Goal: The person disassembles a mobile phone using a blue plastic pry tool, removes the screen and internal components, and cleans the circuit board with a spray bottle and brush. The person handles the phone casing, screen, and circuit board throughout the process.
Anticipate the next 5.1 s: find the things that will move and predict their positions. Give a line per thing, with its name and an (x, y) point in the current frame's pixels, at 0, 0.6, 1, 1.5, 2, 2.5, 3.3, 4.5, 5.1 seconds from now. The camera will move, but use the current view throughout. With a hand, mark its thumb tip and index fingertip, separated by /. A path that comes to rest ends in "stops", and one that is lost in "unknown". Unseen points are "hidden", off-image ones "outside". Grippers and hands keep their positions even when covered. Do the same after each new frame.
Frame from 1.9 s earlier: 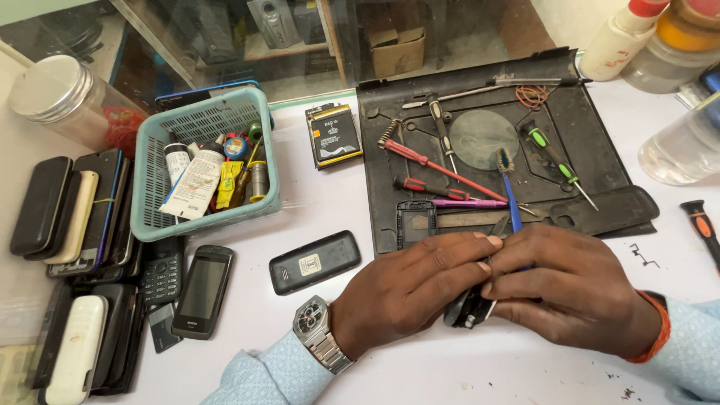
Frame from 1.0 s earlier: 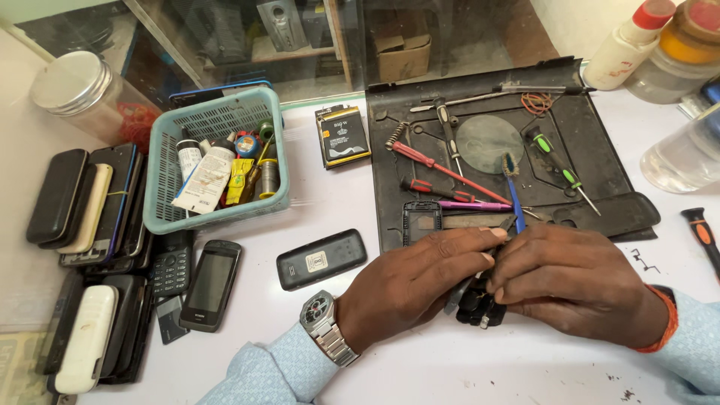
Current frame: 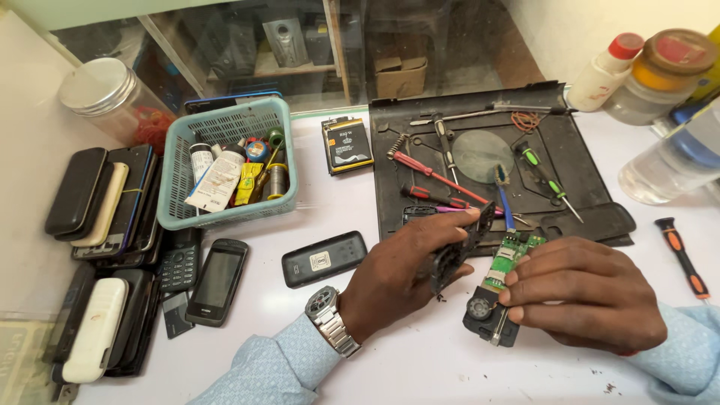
green phone circuit board: (505, 283) (516, 236) (511, 216) (506, 201) (502, 201) (498, 204) (476, 198) (456, 219) (395, 194)
black inner phone frame: (464, 247) (415, 209) (415, 219) (394, 207) (373, 194) (384, 219) (382, 242) stops
black phone back cover with white sticker: (324, 259) (324, 259) (324, 259) (324, 259) (324, 259) (300, 264) (326, 261) stops
left hand: (471, 276)/(462, 232) (381, 186)/(418, 173) (376, 181)/(423, 202) (375, 186)/(358, 152) (357, 188)/(353, 165) (372, 192)/(360, 185) (462, 186)/(476, 164) (426, 177)/(488, 181) (354, 155)/(406, 154)
right hand: (531, 319)/(517, 302) (518, 254)/(528, 255) (510, 225)/(525, 227) (505, 207)/(524, 207) (500, 202)/(518, 201) (498, 205)/(514, 207) (477, 209)/(486, 185) (522, 174)/(534, 145) (553, 139)/(573, 115)

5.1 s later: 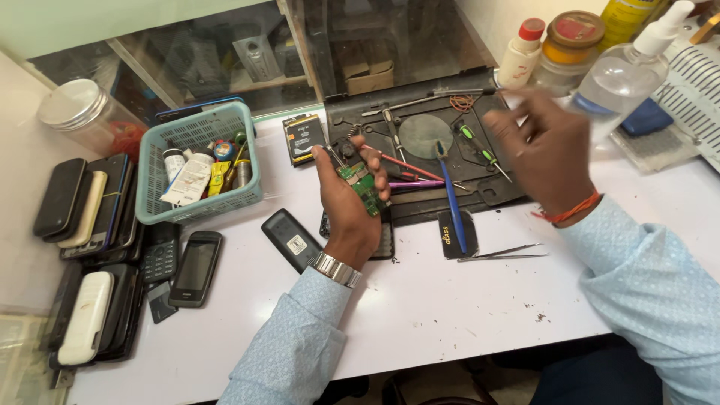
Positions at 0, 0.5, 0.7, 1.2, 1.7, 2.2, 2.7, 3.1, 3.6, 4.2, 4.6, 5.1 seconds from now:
green phone circuit board: (358, 180) (374, 178) (374, 177) (388, 184) (399, 189) stops
blue toothbrush: (451, 199) (457, 188) (466, 121) (430, 179) (438, 179) (441, 175) (443, 172) (436, 196) (435, 203) (440, 202) (442, 197) (437, 210)
left hand: (316, 149)/(363, 143) (333, 144)/(382, 143) (330, 144)/(381, 143) (345, 139)/(397, 148) (361, 142)/(408, 156) (363, 142)/(409, 159) (356, 139)/(402, 156) (365, 140)/(407, 158) stops
right hand: (486, 116)/(500, 93) (453, 188)/(452, 167) (473, 146)/(470, 126) (444, 188)/(440, 176) (450, 186)/(448, 178) (449, 189)/(452, 184) (457, 180)/(458, 174) (448, 197)/(460, 192) (446, 199)/(454, 191) (451, 198)/(466, 192) (450, 199)/(463, 192) (449, 207)/(462, 196)

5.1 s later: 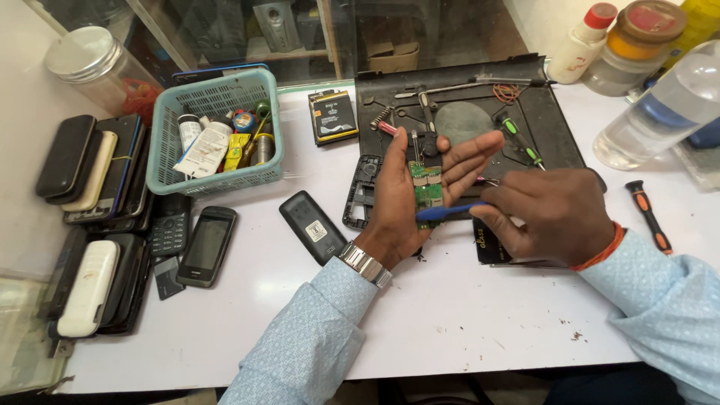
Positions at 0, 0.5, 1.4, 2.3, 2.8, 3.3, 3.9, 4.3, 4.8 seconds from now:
green phone circuit board: (426, 180) (417, 175) (392, 165) (380, 161) (405, 168) (419, 177) (434, 186) (432, 185) (428, 184)
blue toothbrush: (468, 208) (479, 170) (432, 223) (435, 231) (462, 188) (479, 172) (477, 171) (479, 167) (491, 155)
metal tweezers: (529, 264) (529, 264) (503, 292) (528, 285) stops
left hand: (395, 125)/(439, 147) (376, 123)/(429, 140) (342, 133)/(399, 135) (328, 125)/(383, 127) (363, 117)/(420, 135) (378, 126)/(444, 141) (407, 137)/(469, 154) (404, 134)/(468, 155) (399, 133)/(463, 151)
right hand: (479, 206)/(493, 196) (484, 175)/(494, 174) (439, 234)/(442, 258) (440, 242)/(452, 263) (472, 198)/(474, 202) (484, 181)/(483, 184) (481, 180)/(481, 179) (483, 177)/(482, 175) (496, 164)/(496, 168)

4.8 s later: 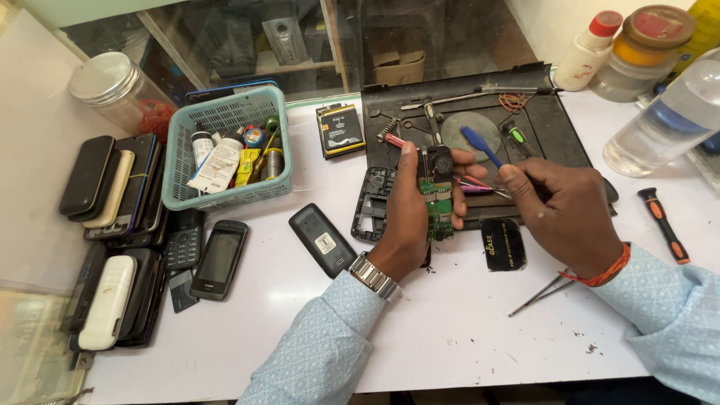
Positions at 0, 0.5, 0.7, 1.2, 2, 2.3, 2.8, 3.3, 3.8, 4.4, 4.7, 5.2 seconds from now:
green phone circuit board: (436, 194) (431, 191) (429, 190) (403, 187) (438, 185) (435, 183) (435, 189) (421, 170) (421, 166) (425, 170) stops
blue toothbrush: (498, 165) (491, 172) (494, 175) (483, 183) stops
clear spray bottle: (667, 119) (667, 119) (667, 119) (667, 119) (677, 131) (536, 243) (553, 228) (536, 243) (536, 246) (532, 251) stops
left hand: (406, 144)/(471, 160) (402, 145)/(469, 147) (396, 145)/(463, 145) (377, 144)/(428, 139) (412, 140)/(460, 129) (404, 139)/(445, 118) (402, 142)/(450, 126) (386, 127)/(433, 100) (381, 126)/(434, 92) (378, 128)/(436, 87) (385, 131)/(446, 94) (384, 130)/(443, 85)
right hand: (504, 172)/(505, 177) (494, 183)/(499, 168) (491, 188)/(494, 164) (580, 120)/(630, 112) (637, 116)/outside (530, 261)/(554, 134) (565, 233)/(577, 109) (519, 254)/(558, 142) (510, 246)/(554, 154) (503, 254)/(543, 166) (500, 256)/(539, 169) (498, 252)/(536, 169)

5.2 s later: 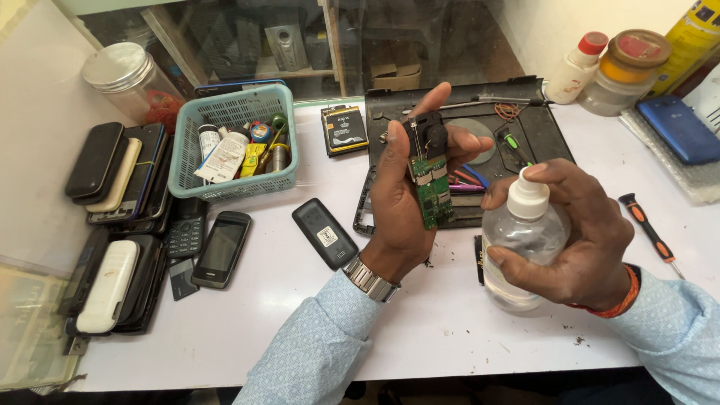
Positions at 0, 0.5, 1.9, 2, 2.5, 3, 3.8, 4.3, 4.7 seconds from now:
green phone circuit board: (430, 172) (430, 171) (419, 170) (417, 169) (394, 159) (388, 155) (391, 157) (398, 166) (390, 163)
clear spray bottle: (524, 242) (521, 241) (514, 238) (513, 238) (512, 240) (512, 237) (514, 231) (498, 242) (500, 243)
left hand: (388, 129)/(444, 90) (388, 128)/(444, 91) (374, 132)/(422, 89) (372, 132)/(420, 87) (338, 123)/(389, 78) (329, 120)/(381, 73) (333, 120)/(385, 76) (361, 138)/(394, 89) (344, 133)/(381, 82)
right hand: (492, 250)/(530, 169) (490, 248)/(523, 168) (481, 238)/(514, 155) (480, 238)/(510, 160) (477, 240)/(506, 165) (478, 239)/(508, 157) (477, 227)/(516, 137) (452, 239)/(485, 161) (458, 239)/(488, 165)

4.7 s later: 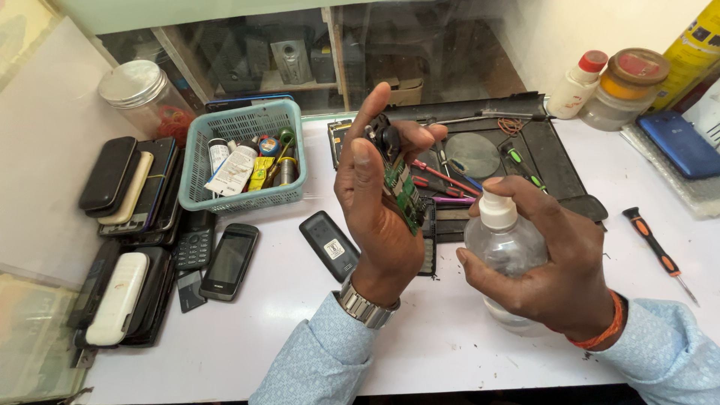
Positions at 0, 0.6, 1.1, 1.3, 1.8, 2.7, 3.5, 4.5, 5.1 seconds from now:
green phone circuit board: (397, 178) (382, 171) (382, 170) (391, 168) (428, 203) (373, 166) (404, 178) (424, 189) (432, 200)
blue toothbrush: (472, 183) (472, 183) (472, 183) (472, 183) (472, 183) (472, 183) (502, 162) (463, 220) (471, 190)
clear spray bottle: (506, 256) (501, 256) (506, 250) (515, 241) (685, 122) (654, 128) stops
left hand: (354, 149)/(389, 99) (330, 139)/(367, 93) (323, 135)/(368, 89) (352, 128)/(390, 91) (401, 158)/(443, 134) (333, 130)/(372, 102) (370, 140)/(414, 119) (393, 146)/(442, 129) (400, 154)/(452, 141)
right hand: (464, 252)/(494, 180) (458, 257)/(485, 183) (465, 248)/(496, 168) (478, 231)/(514, 149) (659, 108)/outside (597, 112)/(635, 92) (499, 172)/(503, 161) (462, 228)/(466, 215) (461, 204)/(465, 195)

